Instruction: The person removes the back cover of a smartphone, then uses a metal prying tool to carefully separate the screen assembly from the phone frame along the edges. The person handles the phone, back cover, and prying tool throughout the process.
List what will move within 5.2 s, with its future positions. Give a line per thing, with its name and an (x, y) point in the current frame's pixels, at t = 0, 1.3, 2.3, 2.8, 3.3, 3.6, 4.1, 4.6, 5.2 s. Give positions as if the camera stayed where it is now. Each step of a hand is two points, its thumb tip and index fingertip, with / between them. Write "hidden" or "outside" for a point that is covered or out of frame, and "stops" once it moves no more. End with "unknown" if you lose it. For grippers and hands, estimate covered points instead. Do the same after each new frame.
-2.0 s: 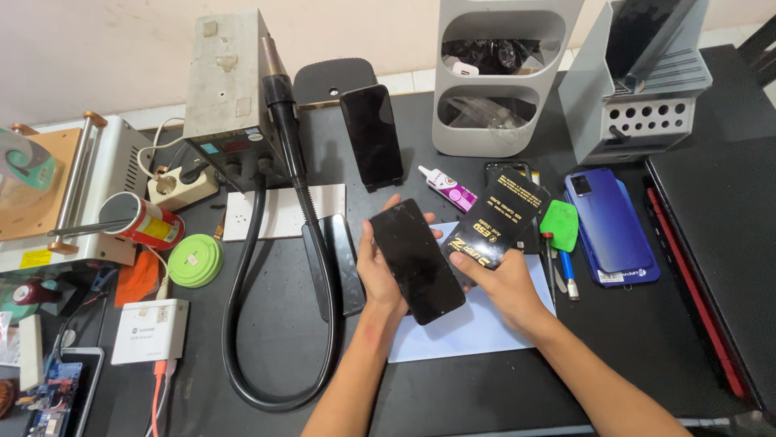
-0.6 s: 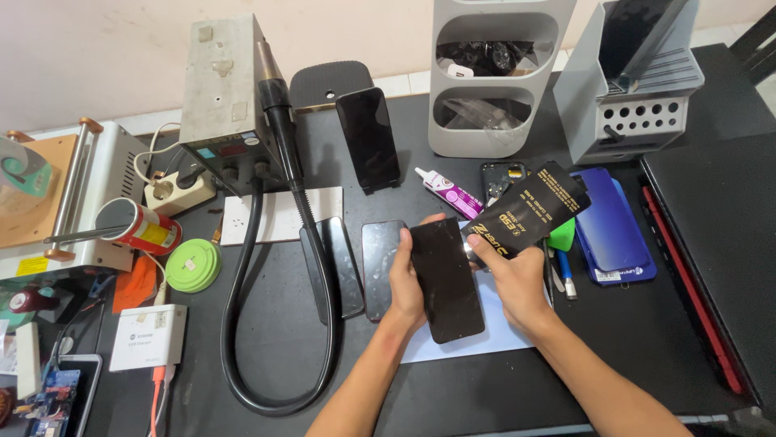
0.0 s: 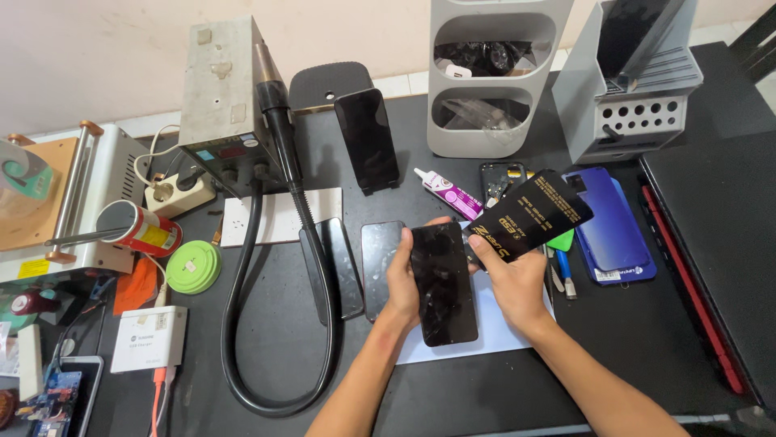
black card with gold lettering: (527, 220) (597, 171) (577, 204) stops
phone frame with silver plate: (443, 284) (428, 277) (407, 261) (411, 261) (422, 250) (423, 251) (424, 257) (438, 276) (432, 292)
phone screen assembly: (443, 283) (427, 276) (412, 256) (417, 255) (425, 244) (432, 239) (444, 220) (495, 218) (519, 204)
left hand: (403, 229)/(449, 222) (377, 224)/(421, 209) (357, 229)/(378, 206) (373, 225)/(383, 204) (416, 229)/(393, 190) (417, 229)/(392, 192) (416, 231)/(395, 198) (436, 244)/(434, 216) (430, 243)/(459, 235)
right hand: (475, 240)/(472, 241) (559, 203)/(581, 186) (439, 314)/(442, 251) (444, 309)/(440, 250) (455, 289)/(450, 241) (464, 278)/(457, 238) (497, 240)/(489, 221) (566, 212)/(536, 207) (523, 217)/(525, 208)

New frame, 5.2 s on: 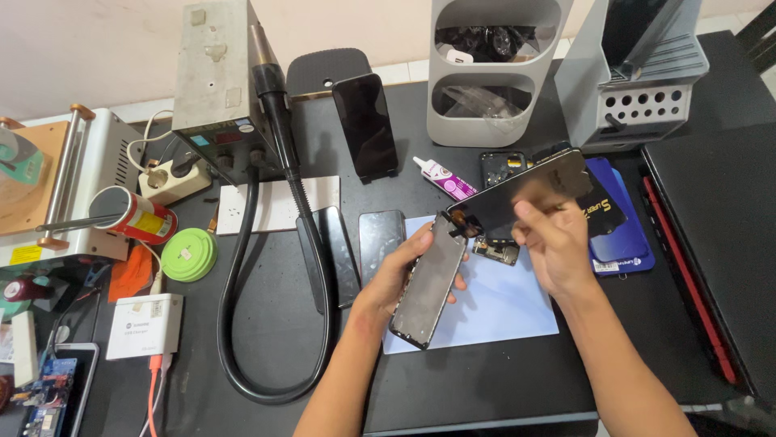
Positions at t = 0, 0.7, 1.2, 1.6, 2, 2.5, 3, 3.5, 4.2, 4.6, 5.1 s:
phone frame with silver plate: (429, 282) (419, 274) (408, 259) (399, 253) (401, 252) (413, 248) (414, 249) (434, 268) (450, 275) (495, 230) (463, 275)
phone screen assembly: (519, 194) (572, 180) (592, 197) (505, 205) (559, 167) (586, 183) stops
left hand: (428, 233)/(457, 225) (416, 225)/(456, 218) (397, 214)/(432, 199) (377, 211)/(409, 192) (380, 210)/(413, 192) (384, 209)/(416, 189) (387, 211)/(419, 193) (422, 225)/(458, 216) (438, 232)/(471, 235) (448, 249)/(435, 204) (449, 263)/(464, 245)
right hand: (522, 207)/(524, 198) (546, 194)/(533, 182) (583, 202)/(556, 179) (487, 241)/(495, 187) (542, 198)/(550, 180) (590, 195)/(606, 180) (590, 201)/(618, 194) (511, 213)/(517, 209) (488, 227)/(491, 222) (543, 196)/(541, 197) (508, 232)/(511, 220)

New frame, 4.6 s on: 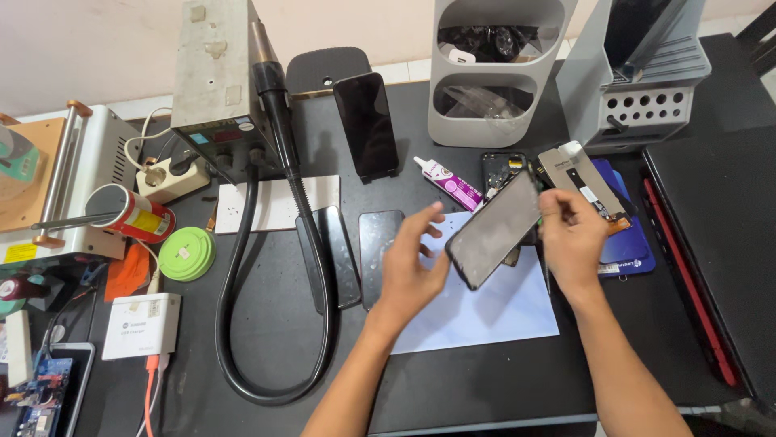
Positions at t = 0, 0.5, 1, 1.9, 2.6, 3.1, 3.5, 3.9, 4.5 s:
phone frame with silver plate: (495, 231) (463, 276) (454, 264) (444, 269) (417, 261) (393, 244) (396, 243) (426, 264) (436, 282)
black phone back housing: (502, 172) (502, 172) (520, 191) (513, 190) stops
small phone circuit board: (510, 256) (510, 256) (510, 256) (496, 246) (488, 252) (479, 259) (478, 261) (524, 215) (511, 216)
left hand: (448, 249)/(436, 204) (449, 264)/(464, 245) (437, 253)/(447, 235) (432, 260)/(447, 242) (423, 263)/(421, 235) (411, 242)/(405, 229) (414, 243)/(412, 232) (430, 265)/(432, 243) (434, 282)/(441, 261)
right hand: (544, 197)/(541, 198) (508, 233)/(512, 221) (535, 241)/(538, 232) (499, 239)/(499, 231) (479, 262)/(474, 238) (473, 278)/(480, 248) (471, 278)/(478, 245) (511, 227)/(532, 197) (500, 228)/(519, 202)

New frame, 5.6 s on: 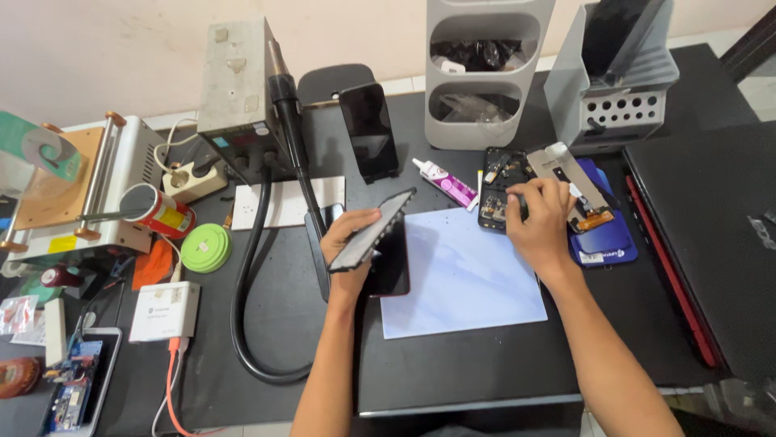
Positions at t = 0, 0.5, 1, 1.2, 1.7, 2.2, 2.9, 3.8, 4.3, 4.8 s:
phone frame with silver plate: (371, 232) (389, 240) (393, 242) (399, 243) (400, 248) (419, 263) (391, 259) (397, 267) (407, 270) (430, 295)
purple and white glue tube: (446, 183) (446, 183) (446, 183) (446, 183) (446, 183) (446, 183) (446, 183) (445, 149) (437, 168) (444, 167)
left hand: (375, 229)/(377, 213) (396, 238)/(395, 219) (399, 242)/(396, 220) (405, 243)/(402, 220) (405, 250)/(403, 226) (401, 253)/(412, 237) (388, 255)/(386, 232) (406, 262)/(403, 240) (422, 288)/(417, 253) (438, 292)/(443, 270)
right hand: (511, 198)/(510, 191) (525, 195)/(521, 188) (531, 204)/(517, 193) (523, 202)/(520, 194) (525, 204)/(526, 197) (518, 212)/(518, 206) (505, 221)/(510, 207) (456, 177)/(458, 154) (451, 183)/(444, 167) (478, 294)/(473, 273)

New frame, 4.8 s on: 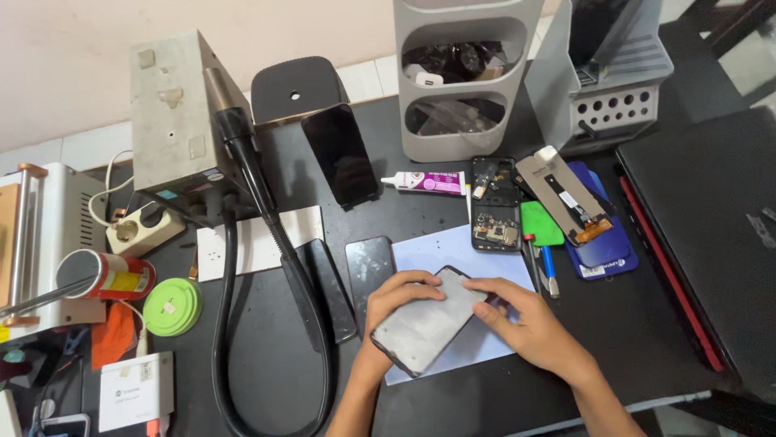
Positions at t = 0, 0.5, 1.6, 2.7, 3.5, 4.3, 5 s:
phone frame with silver plate: (428, 320) (445, 325) (450, 323) (456, 324) (458, 326) (460, 324) (471, 324)
thin metal prying tool: hidden hidden (545, 264) (548, 249) (571, 283) (582, 263) (498, 273)
left hand: (437, 320)/(440, 295) (441, 321)/(446, 298) (434, 310)/(446, 297) (433, 310)/(449, 297) (444, 317)/(452, 297) (446, 318)/(452, 300) (458, 320)/(456, 297)
right hand: (477, 312)/(469, 287) (543, 272)/(549, 262) (539, 271)/(551, 267) (549, 260)/(557, 256) (570, 274)/(561, 259) (558, 276)/(568, 274) (488, 279)/(484, 261)

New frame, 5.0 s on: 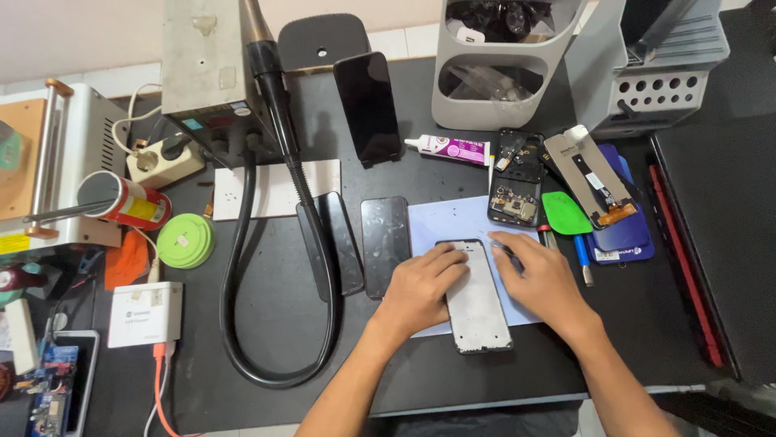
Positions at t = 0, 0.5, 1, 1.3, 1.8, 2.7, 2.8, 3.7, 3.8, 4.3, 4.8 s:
phone frame with silver plate: (474, 296) (474, 309) (467, 306) (465, 305) stops
thin metal prying tool: (507, 251) (511, 273) (511, 273) (511, 272) (509, 264) (508, 263) (509, 264) (509, 263) (508, 266) (507, 266) (500, 261)
left hand: (461, 292)/(463, 268) (458, 304)/(478, 276) (457, 302)/(473, 276) stops
right hand: (497, 255)/(494, 237) (501, 267)/(499, 255) (506, 269)/(499, 257) (505, 267)/(499, 255) (506, 265)/(501, 251) (513, 267)/(505, 256) (510, 267)/(503, 258) (508, 266)/(502, 255) (509, 271)/(500, 255) (509, 270)/(499, 255) (499, 263)/(489, 250)

